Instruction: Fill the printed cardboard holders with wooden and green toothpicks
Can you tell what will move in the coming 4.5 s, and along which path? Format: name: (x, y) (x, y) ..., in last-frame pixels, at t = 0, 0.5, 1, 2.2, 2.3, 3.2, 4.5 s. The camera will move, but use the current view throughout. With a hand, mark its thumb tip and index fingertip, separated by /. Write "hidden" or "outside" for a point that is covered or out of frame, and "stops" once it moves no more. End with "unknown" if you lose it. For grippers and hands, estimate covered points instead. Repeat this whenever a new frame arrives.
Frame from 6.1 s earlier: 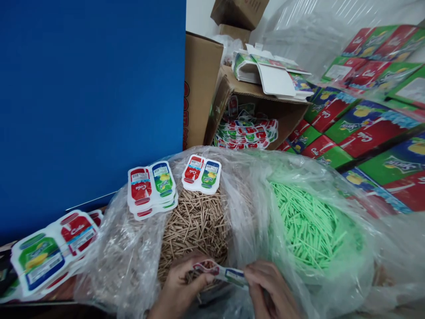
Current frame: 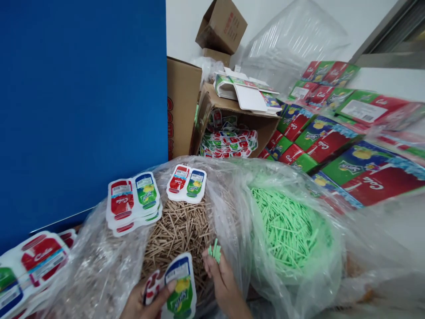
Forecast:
red and green printed holder: hidden (172, 276) (173, 275) (172, 271) (174, 269) (179, 274) (191, 274)
bunch of green toothpicks: (214, 253) (215, 259) (215, 259) (216, 262) (216, 262) (223, 253) (217, 251)
right hand: (211, 257)/(200, 256) (211, 263)/(200, 259) (210, 261)/(200, 261) (211, 264)/(201, 262) (211, 264)/(201, 263) (217, 256)/(210, 256) (211, 250)/(201, 255)

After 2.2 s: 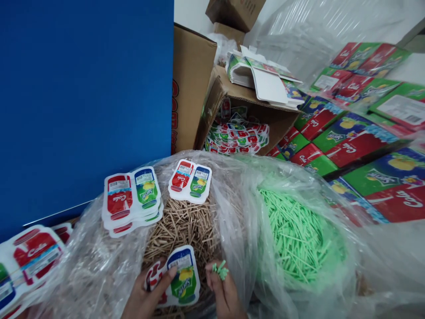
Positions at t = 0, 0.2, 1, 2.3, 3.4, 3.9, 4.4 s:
red and green printed holder: (173, 277) (174, 275) (180, 279) (196, 281) (194, 289) (192, 290) (191, 292)
bunch of wooden toothpicks: hidden hidden hidden hidden (179, 302) (177, 299) (172, 307)
bunch of green toothpicks: (220, 270) (220, 271) (229, 263) (223, 264) (214, 279) (205, 283) (204, 288)
left hand: (177, 265)/(175, 271) (179, 264)/(175, 269) (187, 272)/(180, 282) (183, 286)/(194, 289) (193, 291)/(201, 282) (191, 290)/(198, 284) (194, 301)/(194, 289)
right hand: (215, 273)/(203, 268) (215, 273)/(203, 269) (222, 267)/(214, 264) (217, 263)/(205, 266) (222, 282)/(217, 254) (212, 299)/(201, 289) (221, 293)/(214, 279)

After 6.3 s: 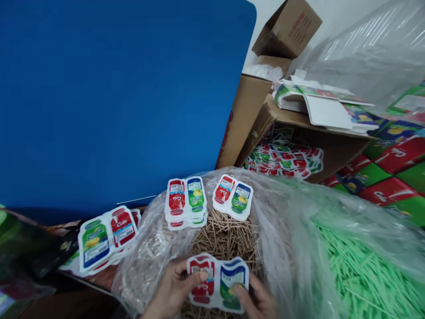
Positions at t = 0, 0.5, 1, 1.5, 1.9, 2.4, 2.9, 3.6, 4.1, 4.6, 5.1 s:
red and green printed holder: (217, 283) (187, 218) (184, 198) stops
red and green printed holder: (232, 195) (232, 195) (232, 195) (232, 195) (233, 195) (231, 187) (231, 290) (185, 279) stops
left hand: (209, 273)/(211, 283) (176, 211)/(179, 205) (175, 188)/(176, 182) (182, 186)/(182, 176) (225, 182)/(222, 177) (232, 174)/(229, 174) (226, 277)/(226, 288) (180, 276)/(181, 275) (179, 279)/(179, 275) (182, 278)/(181, 273) (180, 278)/(181, 277)
right hand: (234, 283)/(228, 273) (198, 210)/(196, 212) (193, 187)/(194, 194) (241, 192)/(242, 189) (246, 207)/(246, 203) (255, 207)/(258, 199) (246, 288)/(235, 280) outside outside/(219, 317) outside/(206, 306) unknown

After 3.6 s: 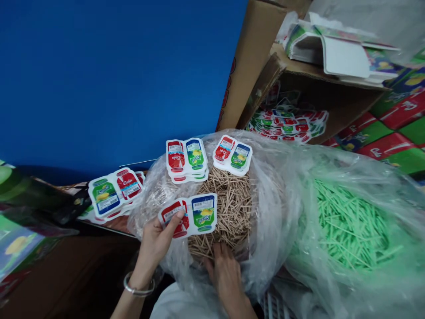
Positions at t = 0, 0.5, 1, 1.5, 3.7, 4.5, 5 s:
red and green printed holder: (189, 216) (189, 217) (189, 216) (190, 216) (222, 246) (232, 289) (214, 285)
left hand: (185, 211)/(185, 213) (184, 214)/(184, 214) (186, 213)/(185, 213) (185, 213)/(185, 215) (215, 237)/(224, 239) (227, 273)/(222, 285) (208, 267)/(205, 280)
right hand: (211, 256)/(211, 250) (227, 253)/(218, 246) (217, 254)/(207, 240) unknown

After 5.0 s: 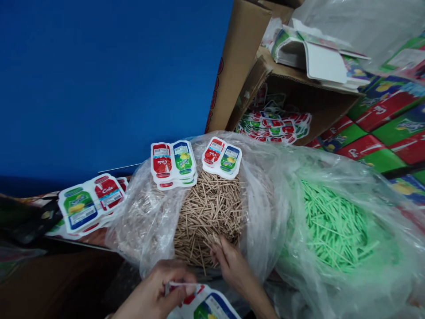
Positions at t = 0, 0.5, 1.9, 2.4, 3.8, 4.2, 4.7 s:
red and green printed holder: (203, 303) (198, 291) (199, 228) (203, 220) (193, 234) (210, 250) (211, 264)
bunch of wooden toothpicks: (214, 241) (224, 247) (247, 233) (249, 234) (237, 223) (252, 211) (223, 212)
left hand: (196, 283)/(193, 298) (189, 271)/(186, 288) (198, 224)/(195, 235) (202, 214)/(200, 221) (191, 213)/(191, 220) (214, 231)/(209, 239) (217, 244)/(215, 245)
right hand: (214, 245)/(212, 253) (221, 247)/(213, 245) (242, 231)/(233, 230) (243, 231)/(235, 230) (236, 225)/(229, 225) (250, 202)/(242, 203) (219, 208)/(209, 214)

